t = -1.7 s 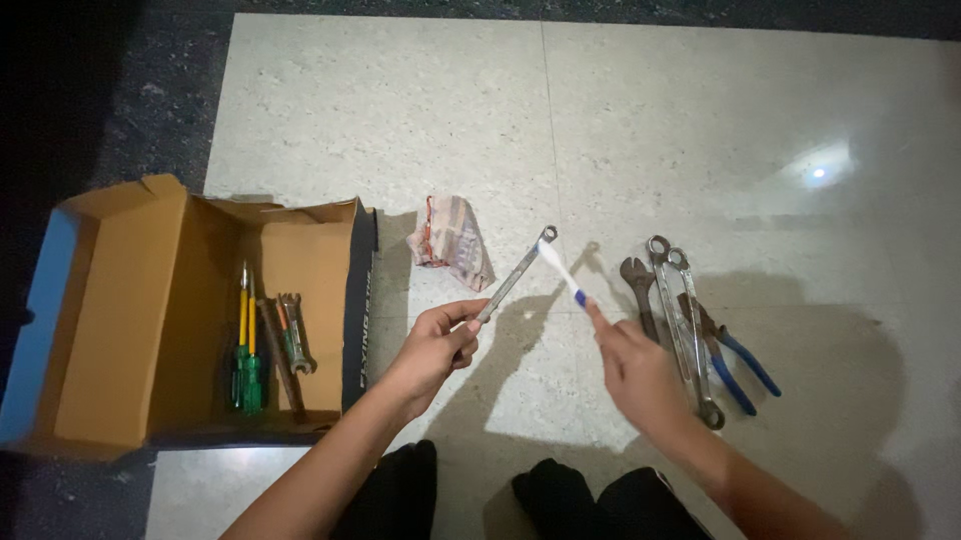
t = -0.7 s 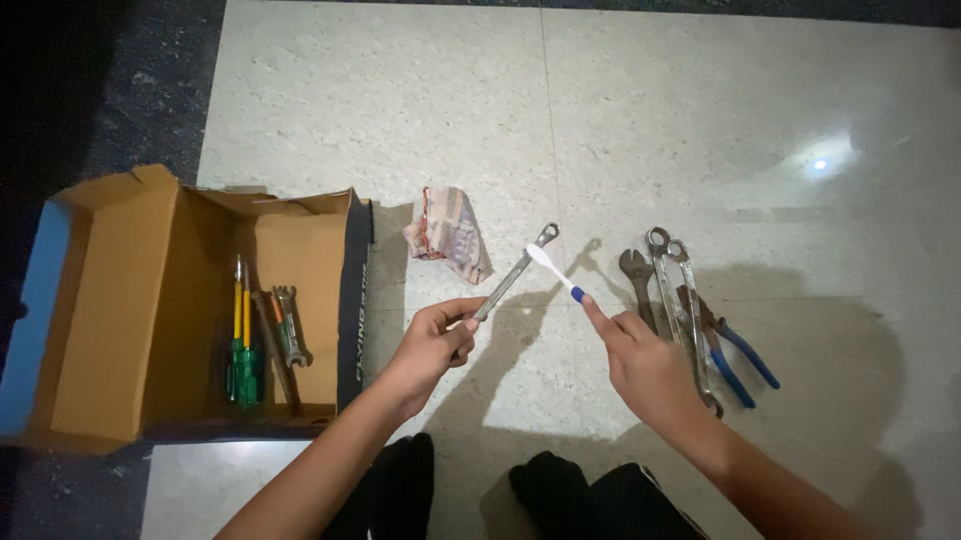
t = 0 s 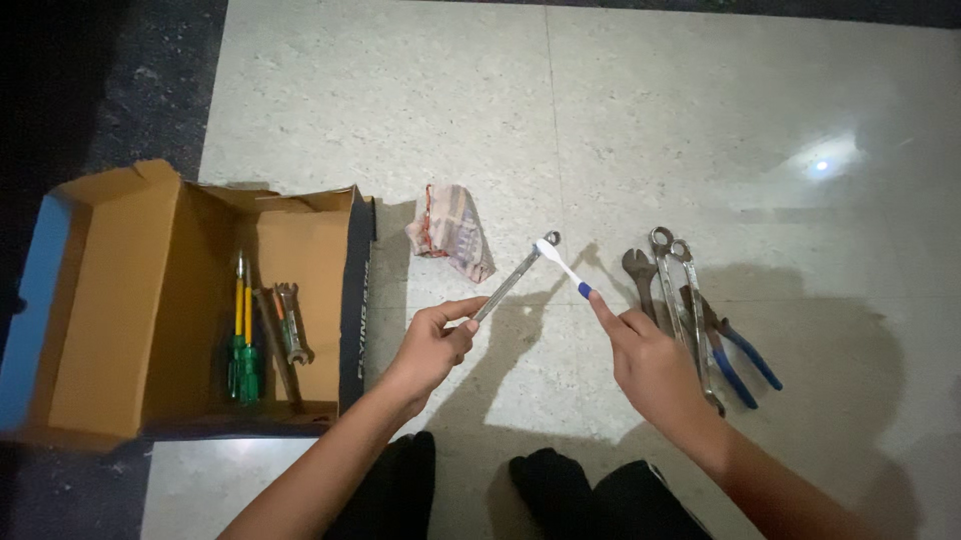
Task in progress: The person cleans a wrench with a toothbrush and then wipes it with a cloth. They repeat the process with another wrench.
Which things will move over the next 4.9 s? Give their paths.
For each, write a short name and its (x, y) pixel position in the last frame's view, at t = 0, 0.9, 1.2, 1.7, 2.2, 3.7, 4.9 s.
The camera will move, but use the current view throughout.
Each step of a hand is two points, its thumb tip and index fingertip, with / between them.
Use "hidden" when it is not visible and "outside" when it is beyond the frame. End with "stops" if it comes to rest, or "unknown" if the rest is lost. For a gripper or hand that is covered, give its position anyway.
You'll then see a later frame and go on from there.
white and blue toothbrush: (577, 280) (576, 281) (590, 272) (600, 270) (583, 284) (587, 270) (580, 275)
left hand: (479, 327)/(489, 303) (482, 326)/(493, 304) (482, 325)/(493, 304) (484, 318)/(499, 306) (492, 319)/(500, 319) (482, 318)/(508, 315) (483, 315)/(506, 311)

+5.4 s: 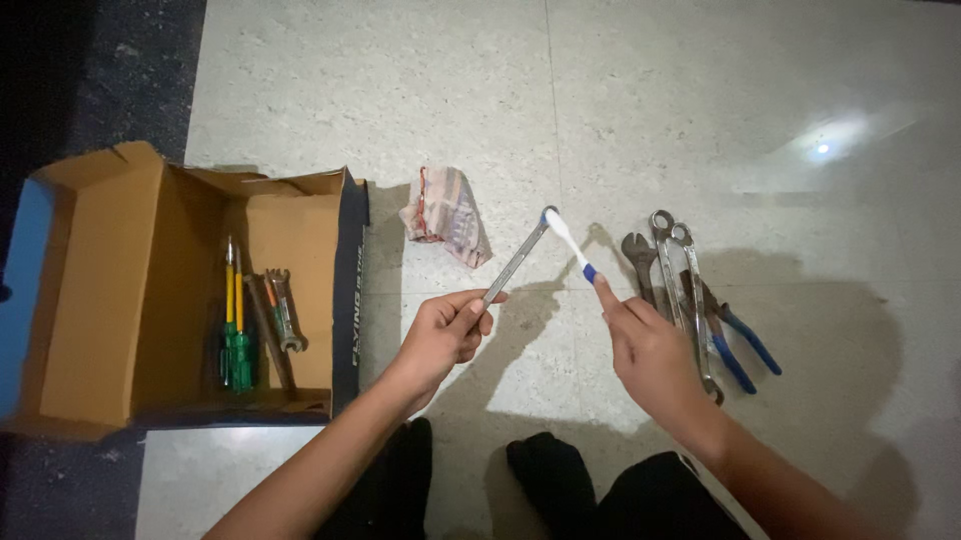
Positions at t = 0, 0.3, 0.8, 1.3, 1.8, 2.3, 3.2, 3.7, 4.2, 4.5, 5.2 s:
white and blue toothbrush: (583, 262) (579, 265) (561, 281) (565, 275) (577, 265) (548, 294) (566, 281) (555, 290) (580, 262) (579, 264) (568, 277)
left hand: (482, 303)/(507, 301) (482, 303)/(506, 298) (484, 304)/(507, 301) (482, 302)/(508, 299) (484, 301)/(508, 297) (483, 299)/(509, 293) (488, 299)/(504, 290) (481, 293)/(492, 275) (487, 298)/(493, 274) (485, 297)/(486, 265) (467, 303)/(487, 266)
right hand: (614, 320)/(600, 277) (612, 319)/(594, 280) (605, 321)/(580, 292) (598, 328)/(580, 292) (604, 327)/(586, 291) (597, 332)/(573, 304) (597, 331)/(575, 298) (596, 334)/(574, 298) (600, 323)/(582, 295) (602, 327)/(581, 290) (600, 334)/(578, 302)

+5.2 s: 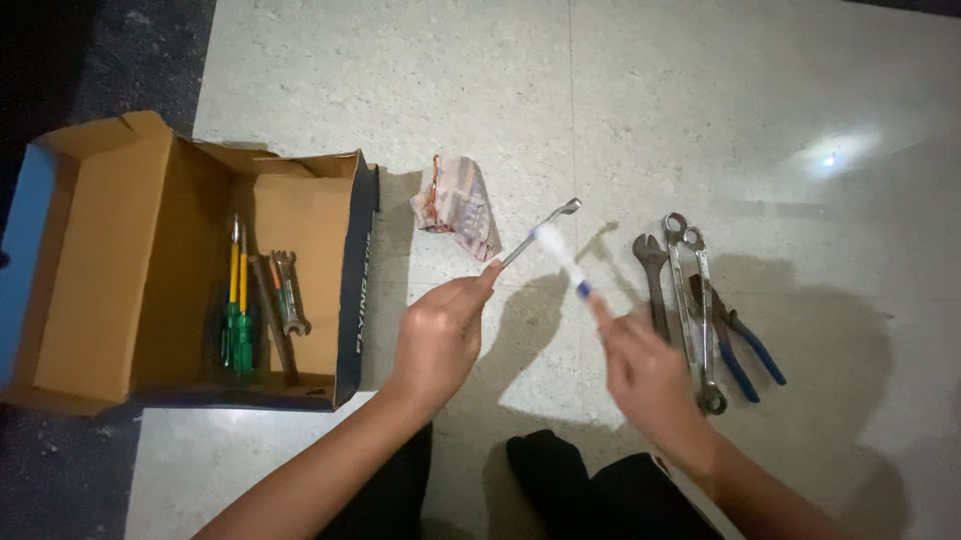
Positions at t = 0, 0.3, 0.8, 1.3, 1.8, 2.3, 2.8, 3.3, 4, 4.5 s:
white and blue toothbrush: (577, 278) (557, 295) (582, 266) (561, 279) (550, 288) (545, 291) (562, 274) (556, 282) (599, 248) (600, 246)
right hand: (607, 336)/(586, 304) (599, 347)/(576, 312) (612, 327)/(590, 288) (599, 339)/(581, 293) (587, 343)/(567, 307) (591, 345)/(565, 311) (595, 328)/(574, 296) (590, 340)/(573, 302) (616, 309)/(611, 264) (611, 306)/(607, 261)

